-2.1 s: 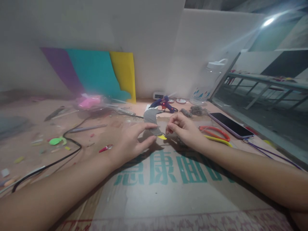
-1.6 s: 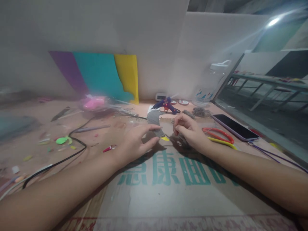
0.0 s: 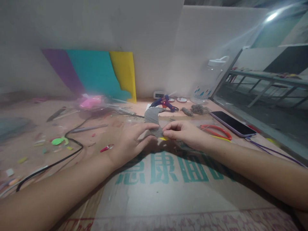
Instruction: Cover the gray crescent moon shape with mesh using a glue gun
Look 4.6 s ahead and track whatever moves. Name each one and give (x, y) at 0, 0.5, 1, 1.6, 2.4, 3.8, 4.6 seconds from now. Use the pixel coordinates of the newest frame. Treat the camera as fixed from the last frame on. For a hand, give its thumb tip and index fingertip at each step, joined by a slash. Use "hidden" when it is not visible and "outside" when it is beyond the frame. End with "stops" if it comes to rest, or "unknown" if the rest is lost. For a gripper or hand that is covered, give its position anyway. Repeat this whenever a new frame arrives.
gray yarn-wrapped crescent moon: (152, 120) (156, 120) (154, 120) (153, 118) (153, 118) (157, 125) (155, 126)
left hand: (153, 136)/(157, 127) (150, 130)/(151, 118) (155, 136)/(156, 127) (152, 133)/(154, 129) (153, 134)/(155, 131) (153, 133)/(156, 124) (153, 135)/(158, 129)

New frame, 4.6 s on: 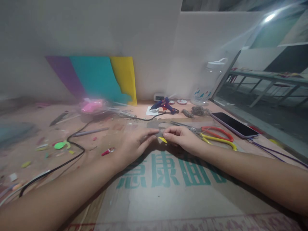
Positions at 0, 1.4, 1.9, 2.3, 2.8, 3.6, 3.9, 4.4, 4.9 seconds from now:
gray yarn-wrapped crescent moon: (155, 128) (159, 145) (160, 145) (160, 145) (159, 143) (159, 144) (160, 143) (159, 144) (160, 141)
left hand: (154, 137)/(159, 132) (156, 135)/(155, 131) (155, 134)/(153, 133) (155, 132)/(151, 134) (155, 131)/(151, 127) (154, 131)/(153, 134) (156, 132)/(155, 126) (153, 132)/(152, 135) (154, 131)/(155, 126)

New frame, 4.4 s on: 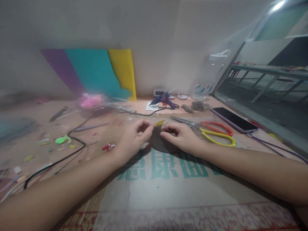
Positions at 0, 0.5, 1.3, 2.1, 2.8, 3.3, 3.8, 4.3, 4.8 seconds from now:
gray yarn-wrapped crescent moon: (158, 139) (159, 136) (157, 136) (157, 137) (156, 131) (162, 130) (155, 120) (150, 113) (151, 114)
left hand: (153, 126)/(152, 130) (153, 125)/(154, 121) (150, 122)/(150, 123) (152, 125)/(154, 126) (145, 116)/(144, 127) (158, 129)/(156, 141) (155, 124)/(148, 131) (149, 120)/(146, 129) (151, 121)/(146, 130)
right hand: (162, 133)/(164, 136) (162, 129)/(163, 133) (161, 131)/(163, 134) (162, 133)/(164, 136) (164, 129)/(164, 132) (171, 132)/(162, 132) (167, 133)/(163, 134) (167, 129)/(164, 131) (168, 121)/(163, 120)

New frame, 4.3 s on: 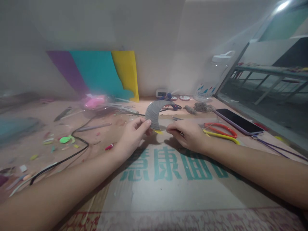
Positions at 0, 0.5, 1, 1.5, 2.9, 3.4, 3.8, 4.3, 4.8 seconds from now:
gray yarn-wrapped crescent moon: (153, 114) (154, 115) (156, 115) (160, 121) (158, 123) (159, 120) (159, 122) (160, 126) (159, 143)
loose gray yarn: (166, 129) (167, 130) (171, 138) hidden hidden hidden hidden hidden hidden
left hand: (152, 121)/(149, 130) (154, 122)/(149, 131) (155, 124)/(151, 131) (159, 127)/(154, 134) (158, 127)/(157, 127) (157, 129)/(158, 128) (159, 131)/(160, 128) (155, 130)/(161, 126) (158, 127)/(156, 119)
right hand: (170, 130)/(167, 132) (171, 122)/(166, 121) (163, 135)/(159, 124) (162, 133)/(164, 136) (163, 133)/(165, 135) (162, 134)/(164, 134) (163, 134)/(165, 135) (165, 132)/(168, 136) (164, 132)/(164, 131)

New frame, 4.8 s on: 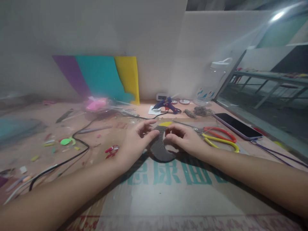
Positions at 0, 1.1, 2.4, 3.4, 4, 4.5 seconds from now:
gray yarn-wrapped crescent moon: (158, 146) (159, 141) (156, 126) (155, 115) (156, 129) (159, 129)
loose gray yarn: hidden hidden (178, 143) (177, 139) (170, 147) (172, 150)
left hand: (158, 130)/(156, 123) (151, 128)/(149, 127) (150, 122)/(151, 124) (147, 119)/(145, 122) (148, 119)/(146, 125) (150, 120)/(147, 125)
right hand: (164, 136)/(164, 134) (162, 134)/(168, 139) (172, 120)/(171, 126) (168, 124)/(169, 130) (165, 128)/(163, 132) (164, 133)/(167, 140)

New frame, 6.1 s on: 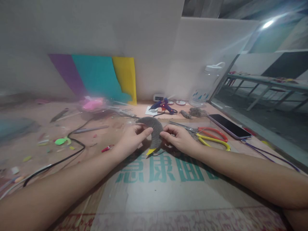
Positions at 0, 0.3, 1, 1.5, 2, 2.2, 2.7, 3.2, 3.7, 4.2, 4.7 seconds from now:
gray yarn-wrapped crescent moon: (156, 130) (156, 129) (158, 130) (159, 126) (145, 124) (143, 122) stops
dark blue glue gun: (162, 104) (162, 104) (162, 104) (162, 104) (162, 104) (162, 104) (162, 104) (162, 104) (162, 101) (179, 110) (179, 125)
loose gray yarn: (167, 149) (167, 148) (169, 149) (171, 148) (174, 147) (184, 137) stops
right hand: (159, 133)/(163, 137) (160, 132)/(162, 135) (161, 130)/(166, 136) (164, 130)/(167, 130) (162, 142)/(159, 142) (171, 118)/(175, 124) (178, 122)/(175, 122) (175, 112)/(175, 107) (165, 108)/(165, 104) (177, 120)/(175, 119) (176, 131)/(178, 132)

